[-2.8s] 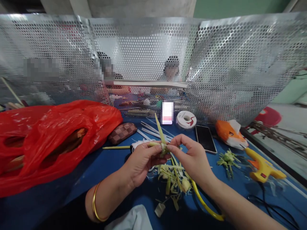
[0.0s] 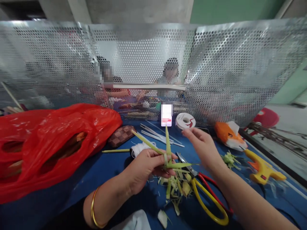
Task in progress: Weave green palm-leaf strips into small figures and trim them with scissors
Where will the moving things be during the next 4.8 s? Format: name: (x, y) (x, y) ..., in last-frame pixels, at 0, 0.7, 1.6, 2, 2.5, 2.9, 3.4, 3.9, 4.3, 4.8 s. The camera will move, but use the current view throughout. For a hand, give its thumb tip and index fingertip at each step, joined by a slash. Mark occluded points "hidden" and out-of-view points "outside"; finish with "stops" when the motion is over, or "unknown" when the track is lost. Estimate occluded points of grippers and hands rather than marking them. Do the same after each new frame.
woven green palm-leaf figure: (169, 161) (171, 170) (158, 146) (159, 141) (157, 142) (158, 145) (165, 152) (164, 149) (163, 148) (167, 160)
left hand: (174, 157)/(177, 160) (175, 159)/(179, 171) (158, 140)/(164, 143) (164, 146)/(166, 142) (163, 146)/(163, 139) (166, 151)/(166, 142) (172, 161)/(170, 149) (170, 154)/(168, 147) (166, 148)/(166, 146) (173, 156)/(176, 161)
right hand: (181, 131)/(181, 137) (169, 143)/(173, 151) (172, 150)/(175, 160) (159, 156)/(158, 169) (157, 163)/(164, 178) (171, 141)/(167, 146) (176, 139)/(177, 142) (180, 136)/(182, 139) (179, 136)/(179, 139) (169, 145)/(169, 154)

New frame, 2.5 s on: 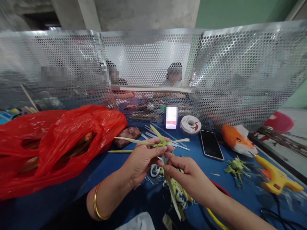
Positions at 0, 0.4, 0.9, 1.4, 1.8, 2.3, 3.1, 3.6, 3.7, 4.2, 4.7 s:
woven green palm-leaf figure: (164, 144) (164, 147) (171, 154) (170, 151) (169, 150) (173, 162) (180, 171) (176, 164) (171, 158) (168, 154) (166, 152)
left hand: (169, 148)/(169, 141) (172, 153)/(173, 144) (178, 164)/(176, 152) (177, 157)/(174, 150) (173, 151)/(172, 149) (180, 159)/(182, 164) (185, 176)/(189, 182) (182, 166)/(184, 171) (177, 158)/(179, 163) (173, 152)/(172, 153) (174, 154)/(172, 156)
right hand: (163, 165)/(169, 181) (178, 143)/(173, 148) (182, 141)/(183, 144) (187, 139)/(189, 142) (185, 139)/(185, 142) (175, 148)/(175, 157) (173, 152)/(171, 160) (175, 145)/(172, 154) (176, 147)/(173, 154) (175, 155)/(177, 165) (179, 154)/(181, 163)

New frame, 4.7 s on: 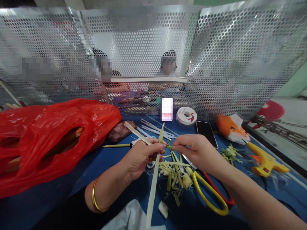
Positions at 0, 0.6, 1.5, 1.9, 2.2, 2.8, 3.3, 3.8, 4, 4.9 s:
woven green palm-leaf figure: (160, 144) (163, 148) (181, 178) (183, 183) (182, 183) (169, 153) (172, 155) (163, 147) (160, 138) (161, 141)
left hand: (168, 146)/(166, 148) (172, 152)/(169, 153) (184, 178)/(189, 187) (190, 190)/(194, 199) (190, 192)/(194, 201) (170, 146)/(177, 156) (176, 154)/(179, 160) (167, 142)/(171, 147) (166, 141)/(167, 137) (169, 146)/(171, 139)
right hand: (173, 146)/(175, 154) (177, 141)/(176, 146) (166, 152)/(168, 153) (164, 154)/(168, 157) (162, 155)/(164, 157) (171, 139)/(174, 152) (171, 140)/(176, 147) (179, 133)/(180, 140) (162, 153)/(164, 163) (161, 154)/(162, 162)

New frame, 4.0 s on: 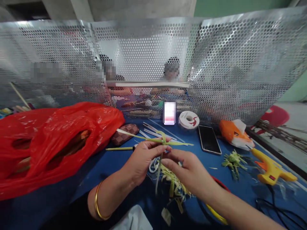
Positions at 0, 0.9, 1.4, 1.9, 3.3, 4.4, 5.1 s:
woven green palm-leaf figure: (164, 142) (164, 144) (163, 142) (165, 148) (170, 158) (174, 154) (179, 171)
left hand: (170, 145)/(170, 141) (173, 149)/(175, 143) (171, 148)/(173, 142) (173, 149)/(171, 152) (177, 156)/(177, 162) (175, 158)/(175, 154) (185, 174)/(180, 184)
right hand: (165, 157)/(167, 166) (165, 157)/(166, 166) (165, 152)/(166, 162) (176, 141)/(177, 148) (169, 150)/(171, 159) (181, 135)/(186, 150) (168, 159)/(170, 159)

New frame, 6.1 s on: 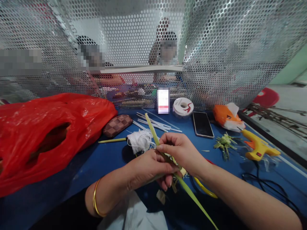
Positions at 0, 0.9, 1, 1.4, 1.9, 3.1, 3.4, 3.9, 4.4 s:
woven green palm-leaf figure: (172, 165) (161, 137) (161, 136) (159, 135) (164, 143) (165, 144) (166, 146) (168, 156) (169, 158)
left hand: (183, 166)/(182, 177) (166, 138)/(165, 141) (166, 138)/(165, 142) (163, 135)/(164, 139) (167, 140)/(168, 147) (167, 139)/(171, 150) (168, 143)/(171, 148) (177, 154)/(172, 160) (182, 165)/(176, 172)
right hand: (157, 146)/(162, 150) (165, 143)/(175, 154) (165, 144)/(177, 154) (164, 142)/(174, 153) (164, 132)/(169, 140) (168, 129)/(172, 138) (167, 128)/(173, 140) (160, 142)/(162, 148) (160, 144)/(166, 151)

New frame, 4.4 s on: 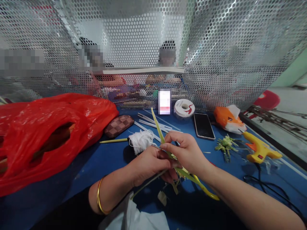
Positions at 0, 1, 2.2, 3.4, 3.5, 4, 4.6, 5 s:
woven green palm-leaf figure: (172, 158) (161, 134) (156, 139) (162, 174) (162, 173) (158, 166) (164, 174) (163, 171)
left hand: (184, 165)/(178, 173) (164, 134)/(164, 139) (157, 138)/(162, 138) (168, 176)/(165, 171) (168, 176)/(164, 170) (160, 167)/(162, 167) (169, 177)/(166, 171) (159, 167)/(166, 171)
right hand: (162, 144)/(168, 152) (167, 141)/(177, 151) (202, 165)/(191, 156) (172, 191)/(175, 205) (171, 192)/(173, 205) (169, 194)/(178, 212) (170, 202)/(178, 218) (172, 191)/(177, 208)

